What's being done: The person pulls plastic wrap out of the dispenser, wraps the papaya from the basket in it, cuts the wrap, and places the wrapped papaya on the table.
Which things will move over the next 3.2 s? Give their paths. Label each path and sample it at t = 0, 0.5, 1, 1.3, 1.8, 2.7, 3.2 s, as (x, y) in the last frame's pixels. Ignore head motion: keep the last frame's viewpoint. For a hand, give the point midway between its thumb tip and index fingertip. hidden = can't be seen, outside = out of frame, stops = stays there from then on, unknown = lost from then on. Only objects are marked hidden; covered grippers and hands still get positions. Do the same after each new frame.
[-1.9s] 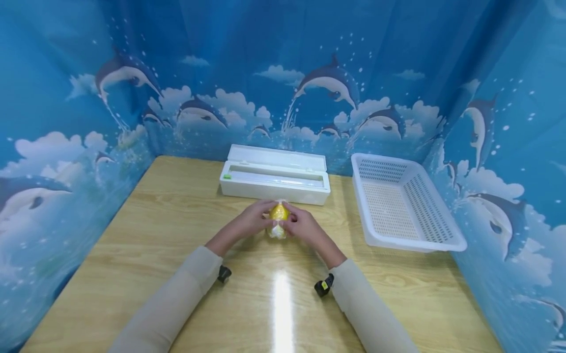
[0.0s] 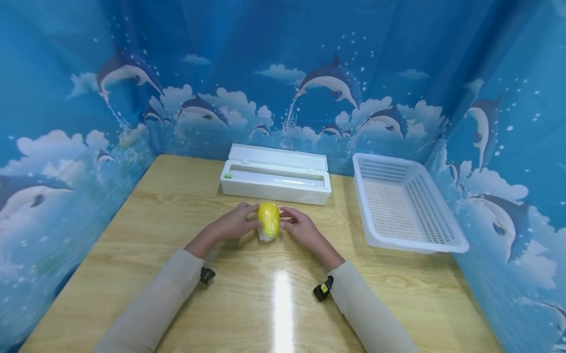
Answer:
yellow papaya in plastic wrap: (269, 221) (262, 223) (261, 222) (270, 221) (282, 220) stops
left hand: (260, 214) (253, 210) (254, 214) (261, 213) (275, 213) stops

